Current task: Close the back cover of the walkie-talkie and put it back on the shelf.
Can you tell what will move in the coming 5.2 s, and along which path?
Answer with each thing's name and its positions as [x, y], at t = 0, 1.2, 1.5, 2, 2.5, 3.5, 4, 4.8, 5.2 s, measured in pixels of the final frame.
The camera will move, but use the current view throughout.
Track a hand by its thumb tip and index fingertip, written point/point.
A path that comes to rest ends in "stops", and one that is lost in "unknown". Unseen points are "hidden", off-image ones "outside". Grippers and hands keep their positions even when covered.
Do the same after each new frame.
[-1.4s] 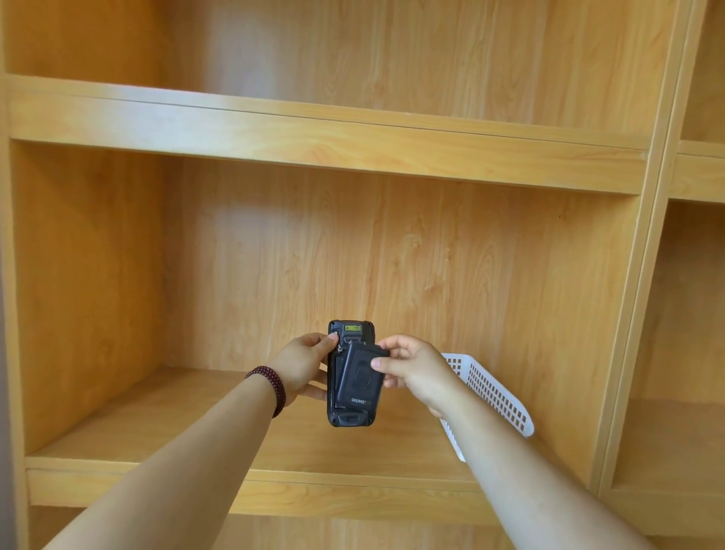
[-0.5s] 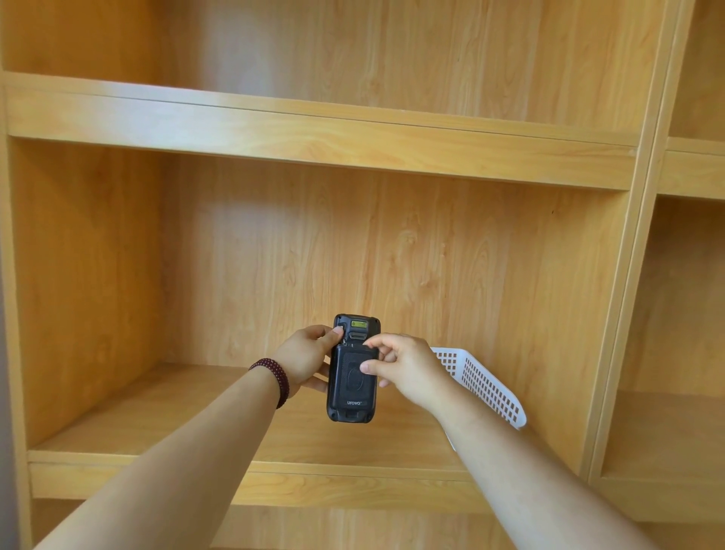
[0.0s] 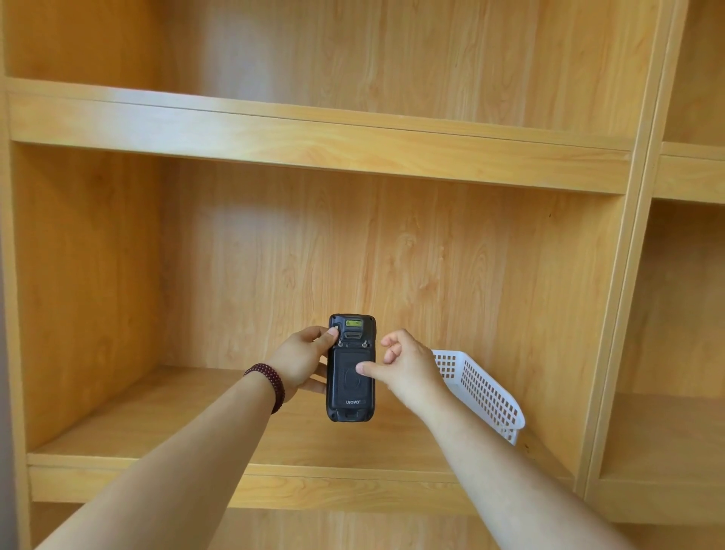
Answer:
left hand: [337, 328]/[346, 344] [350, 347]/[351, 335] [345, 349]/[350, 338] [346, 349]/[347, 338] [343, 347]/[344, 334] [346, 345]/[350, 334] [346, 346]/[350, 337] [345, 342]/[352, 342] [335, 354]/[356, 349]
right hand: [357, 364]/[378, 344] [364, 347]/[361, 347] [366, 349]/[361, 351] [364, 353]/[363, 350] [363, 357]/[363, 343] [365, 361]/[373, 346] [365, 357]/[370, 347] [365, 358]/[362, 341] [368, 354]/[363, 342]

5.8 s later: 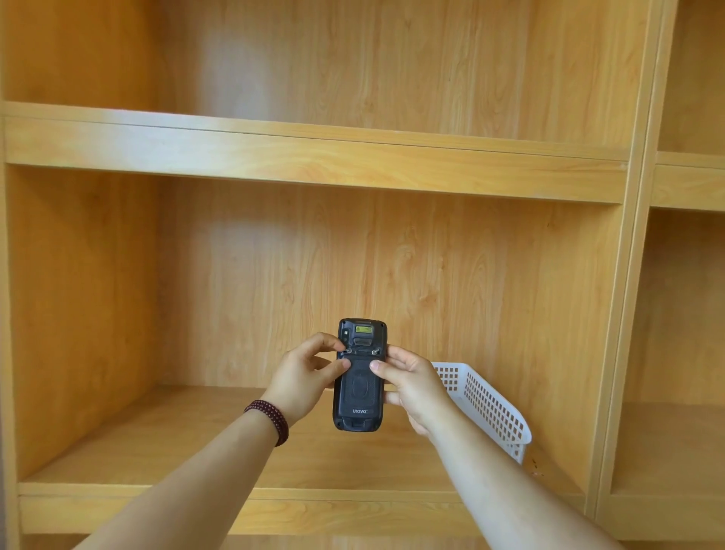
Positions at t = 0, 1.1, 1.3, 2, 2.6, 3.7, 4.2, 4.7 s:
left hand: [347, 362]/[344, 354] [343, 363]/[338, 358] [344, 362]/[339, 357] [338, 336]/[341, 328] [333, 337]/[342, 340] [337, 340]/[345, 342] [336, 342]/[344, 345] [355, 352]/[352, 342]
right hand: [371, 364]/[365, 346] [367, 364]/[363, 348] [367, 365]/[363, 349] [363, 367]/[368, 344] [363, 363]/[368, 353] [366, 370]/[373, 361] [364, 374]/[372, 368] [368, 365]/[361, 359]

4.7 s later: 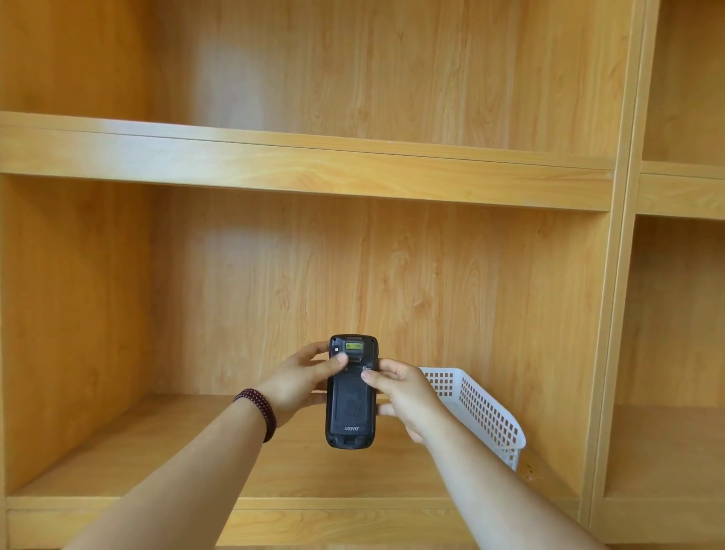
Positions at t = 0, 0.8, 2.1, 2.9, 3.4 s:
black handheld walkie-talkie: [352, 391] [351, 370] [353, 366] [351, 373] [354, 397]
black walkie-talkie back cover: [352, 401] [352, 380] [353, 377] [352, 382] [355, 399]
left hand: [350, 359]/[347, 349] [343, 350]/[342, 338] [343, 404]/[336, 328] [342, 353]/[344, 359] [348, 395]/[342, 396]
right hand: [363, 372]/[357, 366] [359, 356]/[350, 353] [353, 394]/[355, 354] [358, 367]/[350, 362] [359, 388]/[360, 393]

